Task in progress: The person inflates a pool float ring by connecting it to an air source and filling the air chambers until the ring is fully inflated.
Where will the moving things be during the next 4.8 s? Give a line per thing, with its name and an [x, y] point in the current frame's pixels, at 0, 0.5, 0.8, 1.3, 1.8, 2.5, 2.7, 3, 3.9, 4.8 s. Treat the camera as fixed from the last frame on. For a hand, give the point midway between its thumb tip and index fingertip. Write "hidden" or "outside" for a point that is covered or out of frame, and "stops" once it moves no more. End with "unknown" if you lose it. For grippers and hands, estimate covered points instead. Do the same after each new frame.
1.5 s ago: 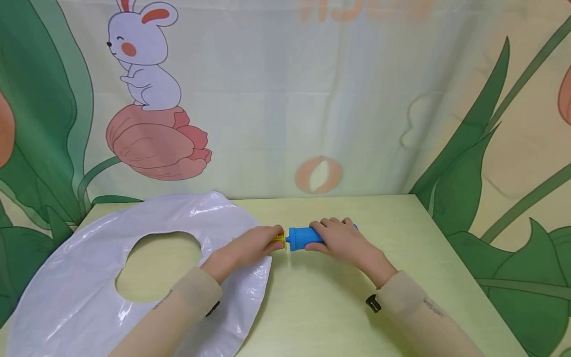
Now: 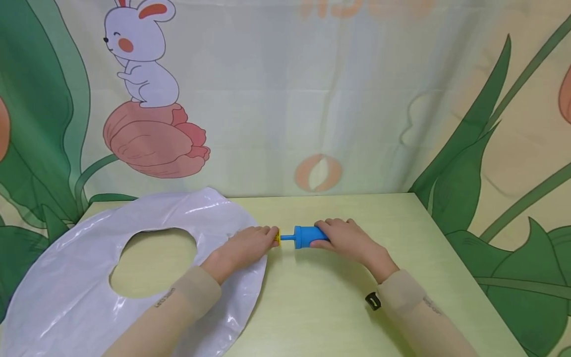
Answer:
blue and yellow hand air pump: [303, 237] [303, 235] [320, 234] [319, 233] [297, 234] [321, 228] [325, 224] [316, 226] [301, 230] [320, 225]
left hand: [270, 235] [270, 234] [270, 234] [267, 230] [274, 231] [266, 227] stops
right hand: [305, 230] [306, 228] [323, 228] [321, 227] [297, 229] [324, 222] [329, 219] [319, 220] [302, 225] [321, 220]

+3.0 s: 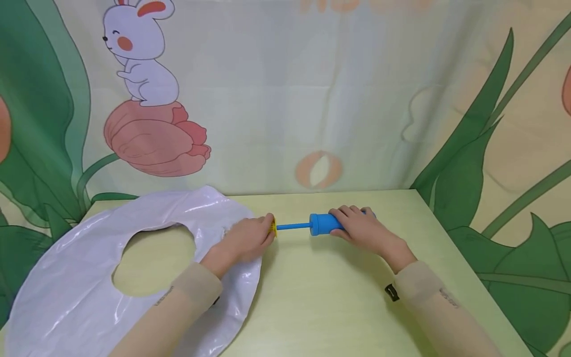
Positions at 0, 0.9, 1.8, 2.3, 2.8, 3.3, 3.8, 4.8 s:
blue and yellow hand air pump: [317, 224] [303, 228] [321, 223] [294, 221] [309, 220] [328, 214] [303, 216] [325, 213]
left hand: [267, 225] [266, 225] [263, 223] [270, 219] [264, 220] [258, 218] [264, 217] [258, 216]
right hand: [320, 217] [303, 223] [322, 218] [293, 215] [310, 214] [329, 209] [303, 211] [327, 208]

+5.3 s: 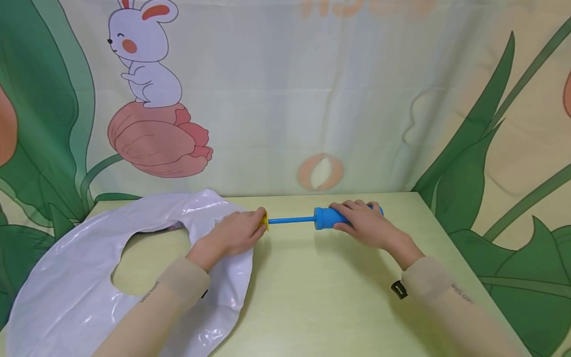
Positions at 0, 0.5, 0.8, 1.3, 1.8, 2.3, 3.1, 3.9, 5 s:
blue and yellow hand air pump: [320, 218] [296, 221] [295, 223] [318, 216] [324, 213] [298, 221] [324, 218] [299, 222] [326, 219]
white inflatable pool float ring: [96, 277] [102, 274] [104, 275] [102, 273] [102, 273] [108, 275] [107, 274] [106, 274] [100, 274]
left hand: [260, 220] [270, 221] [274, 222] [270, 217] [268, 217] [277, 221] [274, 220] [274, 220] [264, 221]
right hand: [321, 213] [296, 215] [294, 216] [319, 211] [324, 208] [298, 214] [324, 213] [300, 216] [327, 214]

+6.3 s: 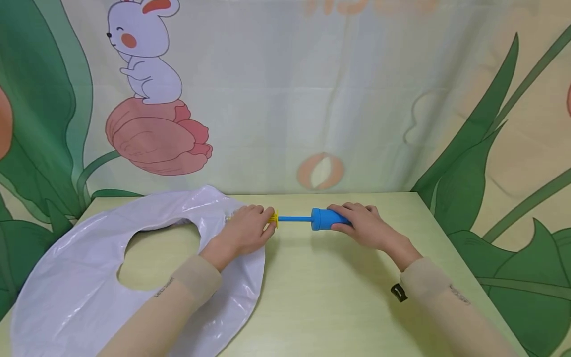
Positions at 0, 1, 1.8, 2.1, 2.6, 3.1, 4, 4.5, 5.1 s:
blue and yellow hand air pump: [319, 219] [294, 220] [327, 213] [315, 216] [294, 221] [324, 213] [293, 217] [322, 214] [314, 211]
right hand: [319, 214] [294, 213] [328, 209] [315, 211] [293, 214] [326, 208] [293, 211] [324, 209] [315, 207]

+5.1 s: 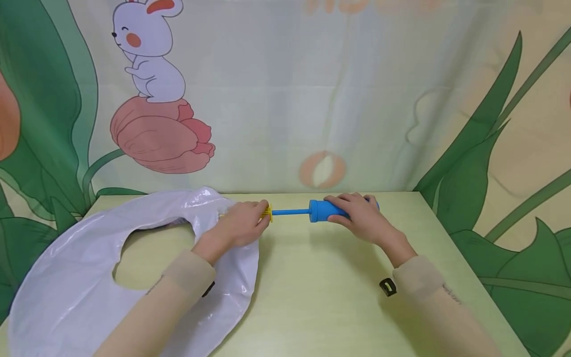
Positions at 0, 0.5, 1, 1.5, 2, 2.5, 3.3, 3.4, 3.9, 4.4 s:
blue and yellow hand air pump: [316, 210] [292, 216] [325, 209] [317, 213] [296, 218] [328, 215] [297, 216] [295, 216] [322, 212] [323, 212]
right hand: [316, 206] [293, 210] [328, 205] [318, 208] [297, 212] [329, 210] [298, 209] [296, 210] [325, 207] [324, 207]

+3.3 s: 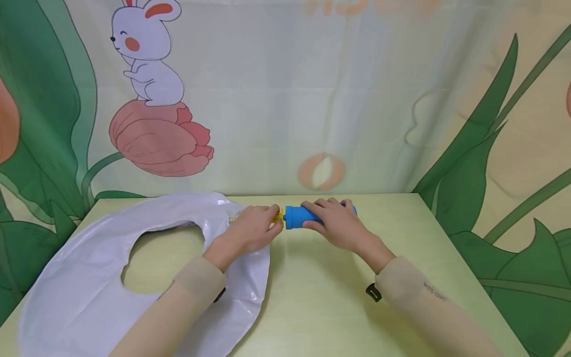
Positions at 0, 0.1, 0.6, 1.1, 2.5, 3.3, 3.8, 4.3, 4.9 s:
blue and yellow hand air pump: [295, 217] [294, 218] [321, 213] [321, 213] [326, 213] [293, 219] [311, 215] [320, 206] [293, 212]
white inflatable pool float ring: [106, 275] [107, 275] [97, 274] [94, 274] [91, 277] [101, 276] [95, 278] [90, 275] [106, 276]
left hand: [272, 216] [272, 217] [259, 214] [257, 213] [254, 214] [269, 218] [259, 215] [255, 208] [269, 211]
right hand: [296, 211] [295, 212] [324, 208] [323, 208] [327, 208] [293, 212] [312, 209] [319, 201] [292, 207]

